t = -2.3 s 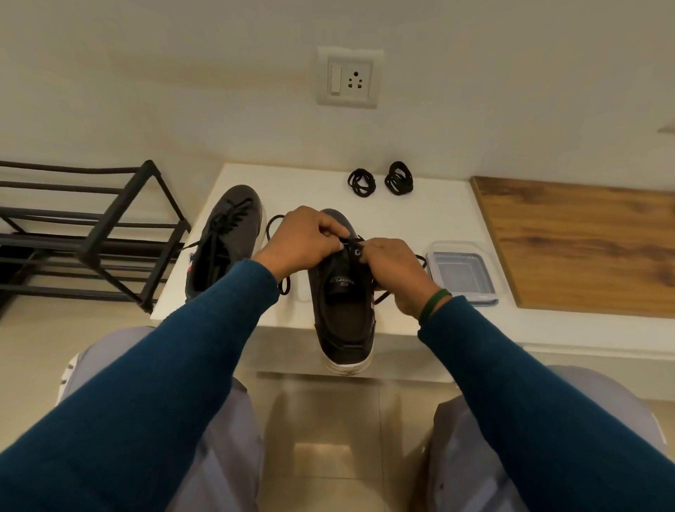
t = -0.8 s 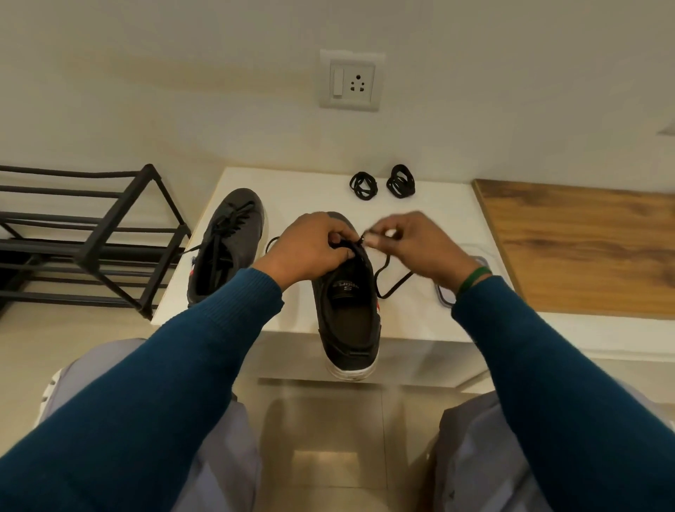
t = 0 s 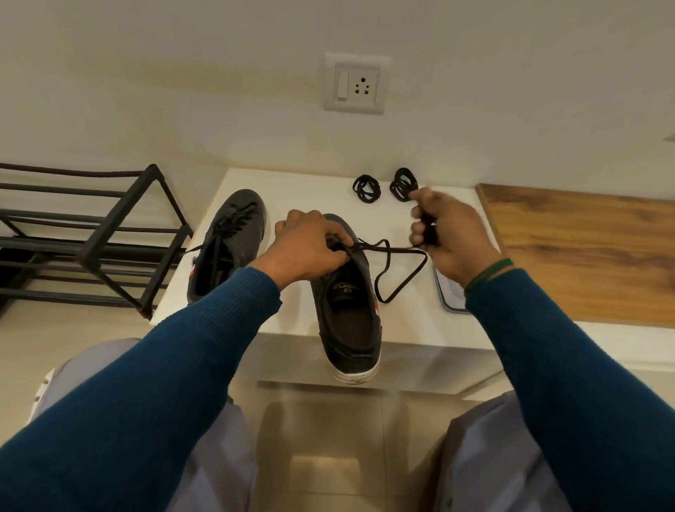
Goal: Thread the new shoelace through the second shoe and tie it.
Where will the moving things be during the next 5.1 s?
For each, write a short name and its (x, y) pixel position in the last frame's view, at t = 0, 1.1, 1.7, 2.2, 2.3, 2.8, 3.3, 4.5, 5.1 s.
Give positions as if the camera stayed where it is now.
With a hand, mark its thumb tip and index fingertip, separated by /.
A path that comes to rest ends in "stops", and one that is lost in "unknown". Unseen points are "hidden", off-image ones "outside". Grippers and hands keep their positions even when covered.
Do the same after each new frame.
dark grey sneaker with white sole: (347, 300) (331, 299) stops
black shoelace, partly threaded: (388, 250) (373, 250) (366, 251) (367, 246) (366, 244) (365, 279) (365, 287) (282, 230) (289, 245)
left hand: (348, 252)/(354, 242) (334, 244)/(346, 237) (333, 250)/(332, 236) (321, 247)/(309, 257) (316, 244)/(304, 261) (299, 254)/(310, 257) (296, 252)/(307, 254) (245, 138)/(240, 149) (278, 171)/(270, 182)
right hand: (408, 205)/(401, 211) (367, 266)/(385, 280) (395, 265)/(375, 255) (384, 237)/(384, 234) (381, 205)/(387, 209) (325, 237)/(325, 243) (318, 244)/(319, 250) (319, 249)/(312, 243) (320, 254)/(314, 245)

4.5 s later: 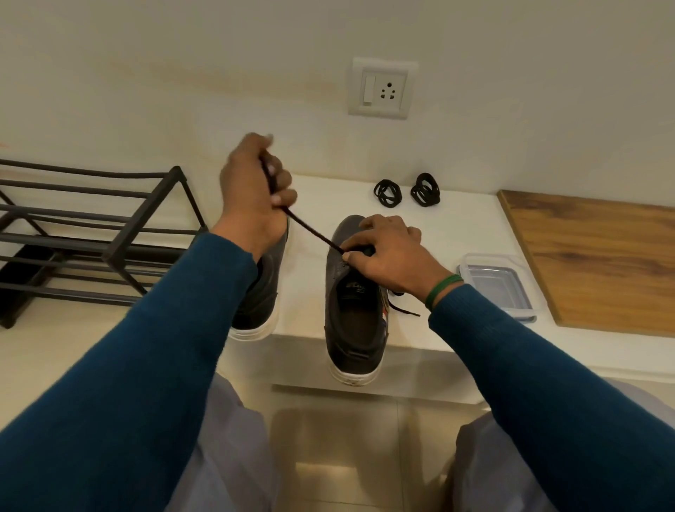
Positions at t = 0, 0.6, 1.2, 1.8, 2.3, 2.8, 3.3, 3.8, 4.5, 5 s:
black shoelace, partly threaded: (314, 232) (318, 247) (338, 249) (361, 253) (364, 251) (318, 273) (309, 306) (369, 256) (387, 251) (399, 229)
left hand: (282, 140)/(278, 150) (311, 173)/(301, 184) (327, 211)/(311, 235) (347, 250)/(335, 241) (339, 258)/(333, 262) (323, 234)/(340, 241) (357, 243)/(371, 240) (355, 246)/(372, 242) (367, 260)/(376, 248) (369, 265)/(371, 250)
right hand: (347, 252)/(339, 246) (349, 257)/(341, 249) (360, 230)/(361, 231) (375, 258)/(380, 259) (398, 252)/(393, 259) (360, 276)/(373, 283) (385, 274)/(372, 271) (382, 269)/(371, 270) (418, 226)/(413, 222) (462, 158)/(459, 161)

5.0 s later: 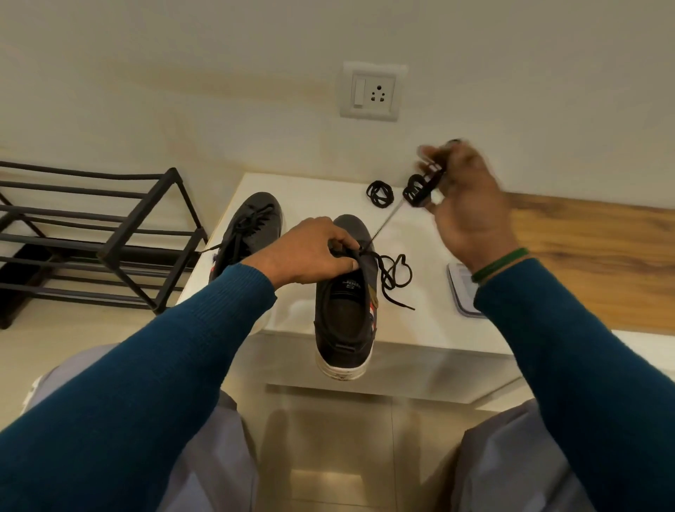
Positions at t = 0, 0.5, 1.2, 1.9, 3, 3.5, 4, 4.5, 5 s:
black shoelace, partly threaded: (385, 225) (381, 228) (388, 262) (392, 270) (333, 252) (335, 255) (331, 251) (307, 228) (306, 231)
left hand: (358, 261)/(360, 246) (359, 263)/(360, 247) (353, 265)/(356, 247) (354, 260)/(356, 246) (319, 263)/(332, 265) (321, 261)/(329, 265) (315, 246)/(327, 254) (258, 175)/(268, 164) (246, 141)/(238, 156)
right hand: (444, 155)/(441, 159) (420, 186)/(414, 189) (386, 272)/(388, 278) (416, 275)/(417, 271) (341, 249)/(335, 252) (341, 258)/(337, 252) (345, 248)/(342, 238) (339, 244)/(334, 251) (333, 256)/(333, 251)

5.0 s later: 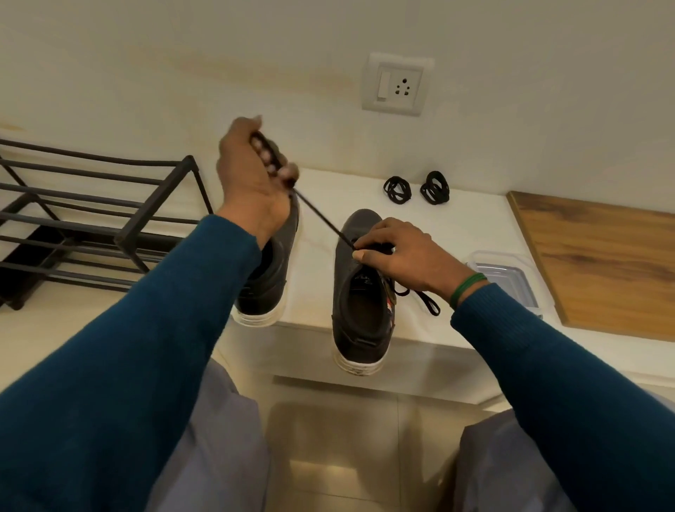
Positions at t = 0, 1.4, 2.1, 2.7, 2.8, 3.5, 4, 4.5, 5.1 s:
black shoelace, partly threaded: (329, 224) (351, 243) (327, 246) (327, 253) (327, 255) (317, 232) (306, 225) (318, 271) (380, 253)
left hand: (273, 129)/(266, 144) (347, 237)/(334, 248) (308, 201)/(322, 136) (352, 173)/(366, 156) (353, 171)/(368, 161) (296, 141)/(322, 146) (258, 103)/(280, 101) (349, 218)/(357, 217) (375, 248)/(386, 245)
right hand: (354, 250)/(353, 245) (356, 253)/(351, 246) (362, 217)/(360, 211) (339, 207)/(336, 212) (338, 214)/(334, 216) (325, 227)/(333, 222) (316, 264)/(323, 274) (369, 272)/(380, 274) (396, 277)/(381, 266)

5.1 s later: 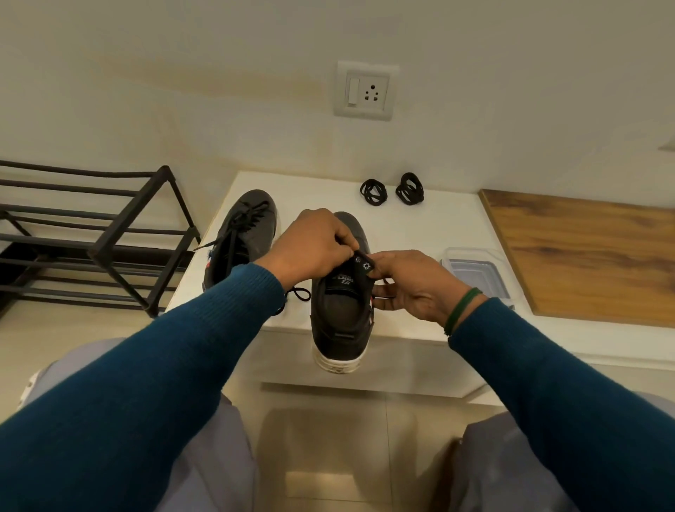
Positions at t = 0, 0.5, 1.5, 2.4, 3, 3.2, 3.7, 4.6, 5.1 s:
black shoelace, partly threaded: (354, 253) (359, 250) (381, 219) (386, 246) (383, 252) (380, 254) (388, 255) (379, 306) (376, 311)
left hand: (349, 248)/(360, 245) (353, 254)/(357, 231) (348, 257)/(357, 246) (344, 258)/(352, 248) (342, 257)/(350, 246) (342, 257)/(351, 246) (347, 260)/(351, 244) (305, 261)/(322, 259) (302, 260)/(317, 261)
right hand: (371, 276)/(356, 266) (366, 249)/(360, 267) (418, 168)/(417, 174) (388, 245)/(386, 260) (372, 275)/(372, 283) (406, 256)/(400, 256) (427, 276)/(421, 273) (331, 242)/(331, 246) (330, 252)/(333, 256)

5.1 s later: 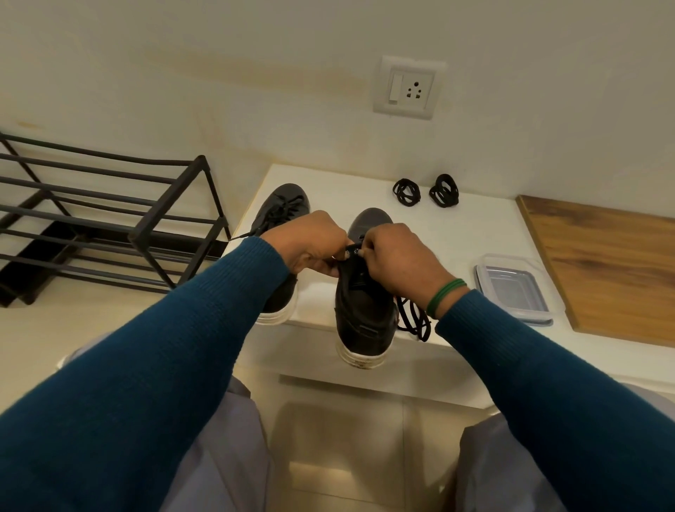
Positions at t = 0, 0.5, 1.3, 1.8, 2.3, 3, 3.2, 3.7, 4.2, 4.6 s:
black shoelace, partly threaded: (409, 315) (408, 312) (347, 241) (346, 246) (356, 210) (349, 251) (340, 246) (365, 245) (392, 262) (392, 255)
left hand: (336, 258)/(351, 259) (352, 244)/(356, 254) (343, 211)/(332, 225) (365, 198)/(354, 204) (342, 156)/(333, 181) (335, 250)/(322, 266) (327, 208)/(321, 223) (356, 229)/(369, 234) (382, 244)/(402, 242) (381, 248)/(396, 241)
right hand: (365, 251)/(367, 255) (363, 248)/(365, 252) (358, 240)/(360, 247) (357, 254)/(360, 244) (359, 256)/(363, 240) (375, 272)/(380, 263) (386, 266)/(381, 269) (395, 273)/(389, 270) (400, 278)/(391, 269) (401, 259)/(392, 267)

